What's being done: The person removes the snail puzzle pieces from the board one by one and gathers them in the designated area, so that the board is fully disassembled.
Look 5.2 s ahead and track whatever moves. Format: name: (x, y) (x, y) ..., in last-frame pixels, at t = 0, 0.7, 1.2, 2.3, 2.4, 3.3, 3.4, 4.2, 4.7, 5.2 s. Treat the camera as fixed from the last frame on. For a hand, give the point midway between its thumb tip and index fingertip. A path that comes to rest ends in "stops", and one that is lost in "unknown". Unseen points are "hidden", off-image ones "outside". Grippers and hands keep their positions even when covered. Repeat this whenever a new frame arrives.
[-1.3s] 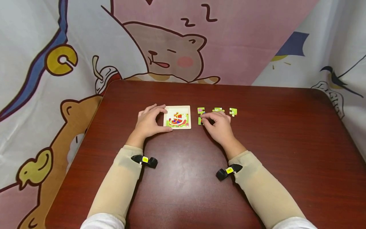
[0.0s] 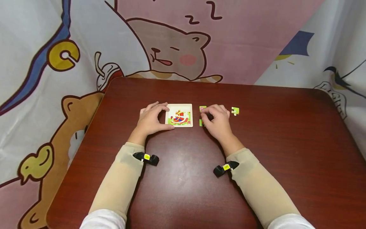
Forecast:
right hand: (206, 113) (187, 113) stops

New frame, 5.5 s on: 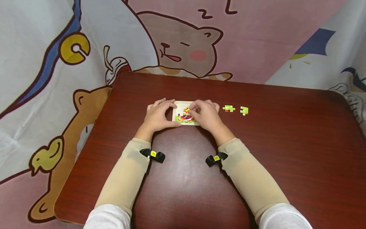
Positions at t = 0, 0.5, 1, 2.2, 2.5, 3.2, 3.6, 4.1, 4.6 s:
red, yellow and purple center puzzle piece: (186, 113) (185, 114) (190, 113) (221, 115) (223, 117) (225, 120) (229, 122) stops
right hand: (194, 111) (191, 115) (197, 113) (229, 113) (231, 116) (235, 116) (240, 117) (239, 112) (217, 111)

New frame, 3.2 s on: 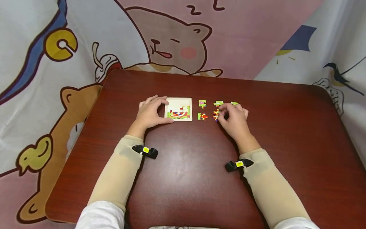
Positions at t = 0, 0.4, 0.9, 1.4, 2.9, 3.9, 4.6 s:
right hand: (225, 112) (230, 112) (229, 107) (208, 107) (191, 106) (190, 108) (190, 110)

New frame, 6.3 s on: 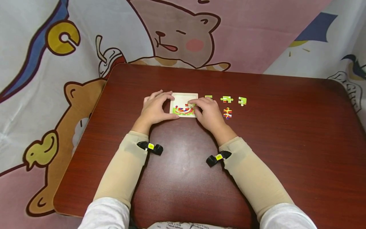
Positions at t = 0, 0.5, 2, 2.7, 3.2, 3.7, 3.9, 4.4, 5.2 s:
green and white edge puzzle piece with red tab: (191, 106) (195, 105) (241, 111) (239, 114) stops
right hand: (196, 104) (201, 104) (250, 108) (247, 111) (248, 107) (209, 112) (198, 114) (184, 112) (179, 109)

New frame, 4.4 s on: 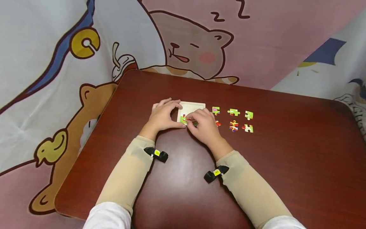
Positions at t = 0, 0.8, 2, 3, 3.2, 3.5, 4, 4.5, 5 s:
green corner puzzle piece with red stripe: (183, 119) (182, 119) (183, 119) (183, 118) (182, 118) (182, 117) (194, 117) (212, 125) (215, 133)
right hand: (192, 120) (187, 117) (189, 118) (188, 117) (187, 116) (187, 117) (198, 114) (214, 124) (220, 131)

